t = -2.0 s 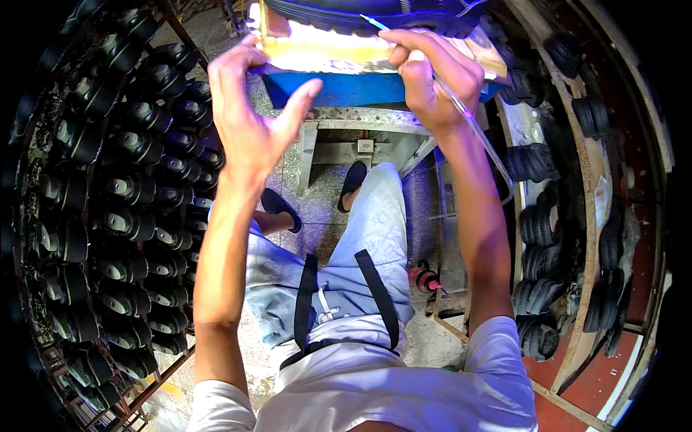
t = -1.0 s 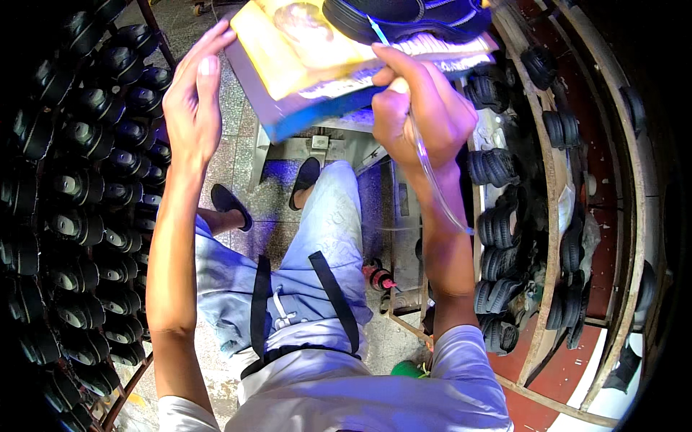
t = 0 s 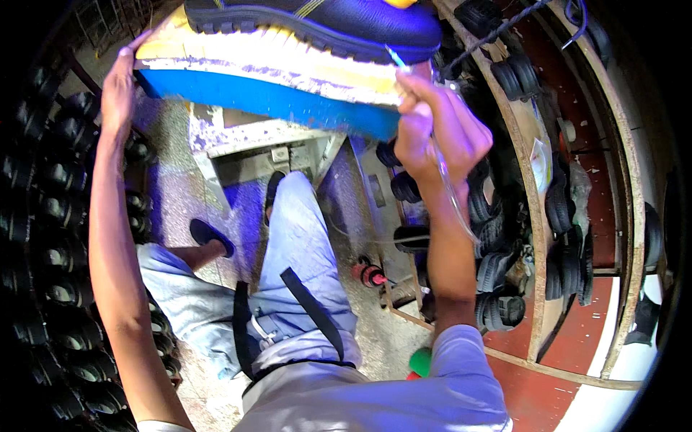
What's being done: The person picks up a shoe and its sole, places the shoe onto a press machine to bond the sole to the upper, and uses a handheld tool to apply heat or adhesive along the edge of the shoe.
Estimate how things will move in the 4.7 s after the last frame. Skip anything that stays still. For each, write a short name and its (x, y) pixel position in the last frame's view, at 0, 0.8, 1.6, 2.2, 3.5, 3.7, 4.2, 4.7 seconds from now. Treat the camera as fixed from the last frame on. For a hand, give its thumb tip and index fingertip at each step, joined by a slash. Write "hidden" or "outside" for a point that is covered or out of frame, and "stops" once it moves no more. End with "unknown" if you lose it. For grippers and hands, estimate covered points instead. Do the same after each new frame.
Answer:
clear pen with blue tip: (435, 149) (500, 188) (372, 40) (377, 7) hidden hidden hidden hidden
blue and yellow turntable platform: (276, 81) (253, 104) (257, 95) (257, 65) (253, 24) stops
black rubber sole: (308, 36) (250, 73) (276, 50) (271, 26) hidden hidden outside outside
black shoe upper on last: (319, 13) (277, 35) outside outside (167, 184) (144, 178) (134, 173) hidden
black shoe upper on last: hidden hidden hidden hidden (120, 162) (120, 162) (116, 165) (150, 187)
left hand: (129, 47)/(151, 33) (173, 7)/(183, 3) (222, 44)/outside unknown
right hand: (411, 105)/(407, 78) (458, 142)/(453, 122) (284, 82)/(346, 36) (308, 46)/(342, 5) (425, 57)/(440, 48) (426, 51)/(441, 45) (439, 50)/(450, 46) (421, 76)/(428, 41)

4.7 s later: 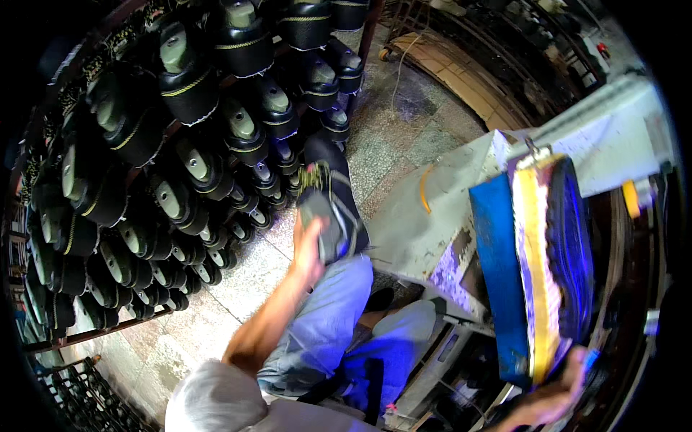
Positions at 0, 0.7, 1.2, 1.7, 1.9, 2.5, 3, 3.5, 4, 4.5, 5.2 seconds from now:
clear pen with blue tip: hidden hidden hidden hidden hidden (571, 343) (570, 343) (568, 342) (569, 338) (566, 352) (543, 363)
blue and yellow turntable platform: (524, 270) (524, 270) (524, 270) (512, 276) (509, 270) (508, 272) (512, 273) (512, 273) (512, 273) (512, 273) (510, 279)
black rubber sole: (570, 251) (570, 251) (561, 266) (548, 264) (538, 250) (536, 252) (537, 253) (542, 258) (535, 247) (544, 261) (536, 270)
black shoe upper on last: (330, 205) (388, 420) (570, 199) (572, 228) (573, 223) (565, 223) (568, 230) (570, 228) (560, 215) (562, 226) (567, 245)
left hand: (319, 218)/(314, 201) (423, 422)/outside (530, 226)/(583, 133) (545, 259)/(577, 181) (556, 246)/(573, 168) (533, 196)/(567, 162) (573, 249)/(568, 178) (552, 245)/(578, 174) (537, 177)/(552, 138) (521, 197)/(559, 145) (524, 267)/(553, 207)
right hand: (563, 384)/(582, 351) outside/(425, 411) (559, 312)/(583, 281) (561, 310)/(581, 272) (558, 303)/(580, 269) (562, 305)/(581, 271) (562, 304)/(580, 270) (563, 307)/(582, 275) (582, 302)/(585, 277) (578, 309)/(583, 281) (534, 344)/(535, 332)

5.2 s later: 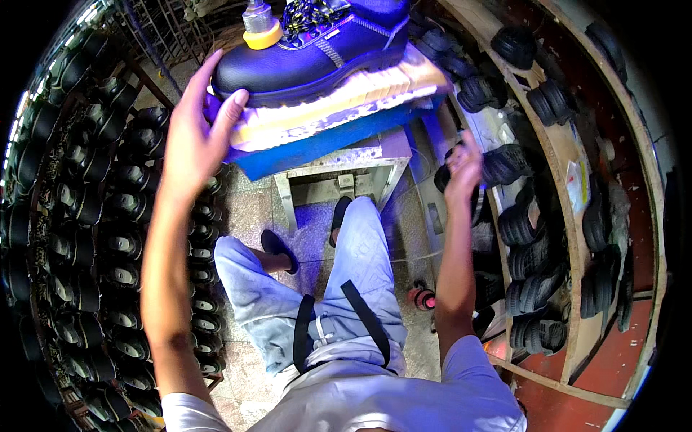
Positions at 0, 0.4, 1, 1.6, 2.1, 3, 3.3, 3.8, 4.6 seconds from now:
clear pen with blue tip: (454, 136) (449, 153) (464, 220) (378, 169) (427, 128) (382, 166) (397, 149) (475, 172) (544, 218)
blue and yellow turntable platform: (330, 113) (327, 131) (354, 138) (316, 121) (313, 104) (336, 117) (345, 103) (344, 112) (329, 127)
black rubber sole: (319, 86) (331, 129) (351, 129) (309, 98) (319, 63) (362, 68) (381, 65) (365, 71) (327, 98)
black shoe upper on last: (314, 49) (333, 83) (357, 85) (297, 77) (320, 47) (351, 63) (408, 58) (374, 53) (346, 64)
left hand: (244, 100)/(228, 59) (367, 212)/(384, 195) (416, 224)/(425, 197) (299, 176)/(259, 158) (250, 108)/(207, 93) (214, 135)/(225, 113) (215, 106)/(222, 90) (210, 78)/(228, 68) (239, 44)/(248, 41)
right hand: (464, 141)/(458, 134) (461, 167)/(445, 146) (439, 184)/(418, 164) (348, 133)/(320, 117) (399, 91)/(389, 77) (355, 120)/(338, 106) (370, 100)/(357, 85) (460, 132)/(453, 117) (516, 180)/(504, 166)

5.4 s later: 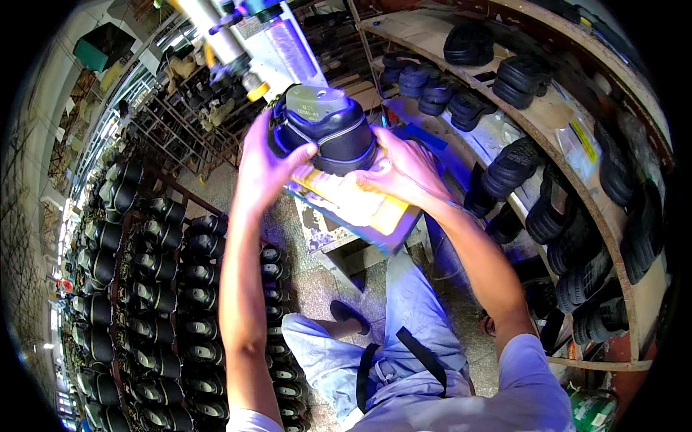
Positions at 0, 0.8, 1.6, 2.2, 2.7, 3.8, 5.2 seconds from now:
clear pen with blue tip: (387, 124) (426, 139) hidden hidden hidden (423, 162) (430, 125)
blue and yellow turntable platform: (351, 194) (335, 196) (334, 182) stops
black rubber sole: (333, 167) (308, 147) (330, 135) (322, 134) (300, 152) (333, 139) (318, 168)
black shoe upper on last: (322, 127) (216, 287) (257, 262) (257, 262) hidden hidden hidden
black shoe upper on last: hidden hidden hidden (266, 315) (284, 303) (263, 176) (300, 137)
left hand: (312, 151)/(275, 111) (235, 309)/(191, 302) (239, 255)/(234, 251) (249, 302)/(239, 305) (285, 308)/(275, 312) (258, 236)/(207, 199) (249, 184)/(246, 145)
right hand: (355, 171)/(370, 133) (364, 152)/(365, 116) (388, 145)/(405, 104) (369, 134)/(383, 95) (367, 213)/(359, 188) (361, 152)/(373, 111) (375, 142)/(374, 110)

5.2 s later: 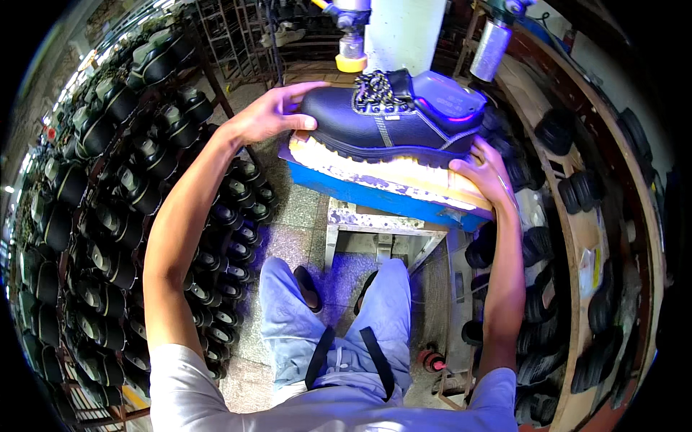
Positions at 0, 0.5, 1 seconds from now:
black shoe upper on last: (391, 117) (393, 116) (407, 115)
left hand: (315, 130)/(329, 89) (318, 131)/(336, 86) (364, 147)/(344, 101)

